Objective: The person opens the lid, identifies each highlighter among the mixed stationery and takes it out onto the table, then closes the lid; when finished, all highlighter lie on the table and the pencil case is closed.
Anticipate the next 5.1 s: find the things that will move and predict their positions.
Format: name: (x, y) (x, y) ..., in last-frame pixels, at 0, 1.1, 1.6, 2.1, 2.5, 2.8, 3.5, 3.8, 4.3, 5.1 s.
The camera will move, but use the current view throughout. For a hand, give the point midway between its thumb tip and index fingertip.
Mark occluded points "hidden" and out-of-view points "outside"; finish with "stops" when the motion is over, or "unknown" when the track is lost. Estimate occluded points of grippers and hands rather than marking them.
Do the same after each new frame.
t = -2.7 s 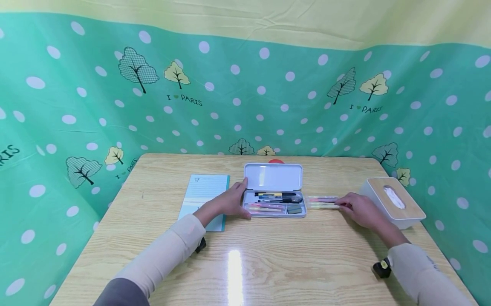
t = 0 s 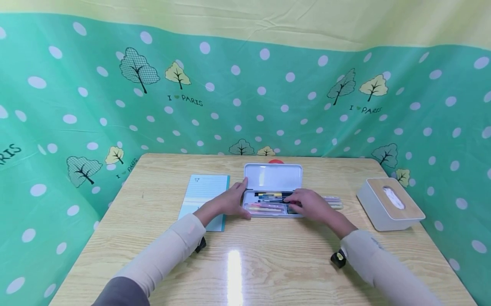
pink highlighter: (266, 206) (266, 205) (267, 205) (277, 204) (290, 202) (302, 201) (320, 205) (323, 207) (323, 211) (324, 211)
right hand: (284, 206) (274, 210) (276, 208) (288, 208) (302, 207) (314, 206) (332, 209) (336, 211) stops

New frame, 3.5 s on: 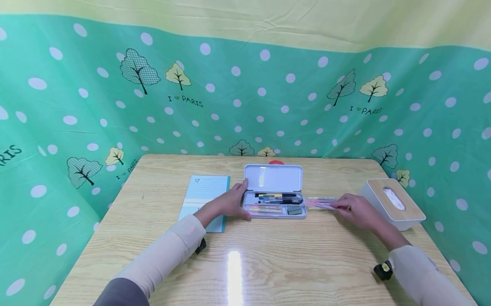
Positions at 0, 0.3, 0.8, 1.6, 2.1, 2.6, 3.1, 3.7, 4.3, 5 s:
pink highlighter: (321, 206) (324, 207) (324, 212) (325, 212) stops
right hand: (333, 210) (336, 212) (337, 214) (338, 214) (335, 209) (315, 204) (295, 205) (277, 211) (275, 212) (273, 213)

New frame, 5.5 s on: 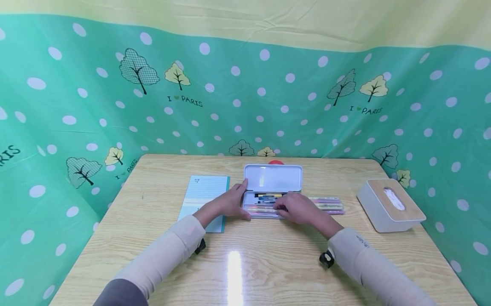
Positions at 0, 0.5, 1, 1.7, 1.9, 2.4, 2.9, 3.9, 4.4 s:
pale orange highlighter: (265, 210) (265, 210) (273, 209) (297, 206) (303, 206) (318, 211) (325, 215) (326, 216) (332, 216)
right hand: (273, 213) (273, 215) (284, 211) (309, 210) (317, 213) (330, 216) (338, 219) (340, 218) (338, 214)

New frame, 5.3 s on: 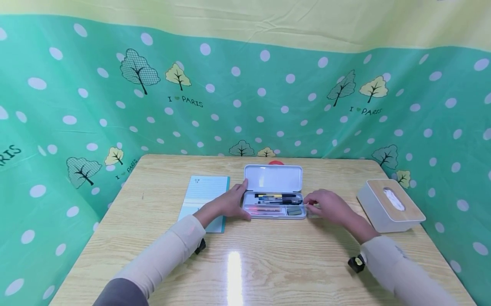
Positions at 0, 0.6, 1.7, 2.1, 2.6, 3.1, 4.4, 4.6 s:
pink highlighter: (266, 211) (266, 211) (266, 212) (266, 212) (268, 212) (277, 212) (320, 214) (324, 215)
right hand: (304, 207) (281, 211) (274, 216) (275, 215) (278, 215) (287, 213) (329, 218) (334, 219)

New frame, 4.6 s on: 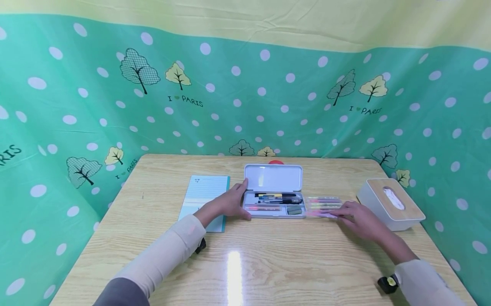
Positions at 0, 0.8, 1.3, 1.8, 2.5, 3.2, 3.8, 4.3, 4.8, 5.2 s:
right hand: (334, 218) (339, 221) (340, 222) (340, 219) (322, 206) (289, 206) (276, 210) stops

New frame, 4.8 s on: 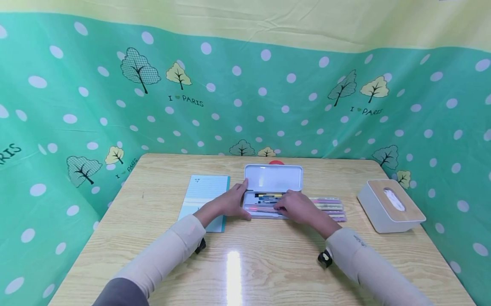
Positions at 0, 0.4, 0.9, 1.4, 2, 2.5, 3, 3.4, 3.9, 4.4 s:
coral highlighter: (265, 209) (265, 210) (265, 209) (278, 201) (306, 194) (317, 193) (319, 195) stops
right hand: (274, 212) (274, 213) (276, 211) (291, 205) (317, 198) (328, 196) (331, 197) (334, 197) (334, 197) (331, 193)

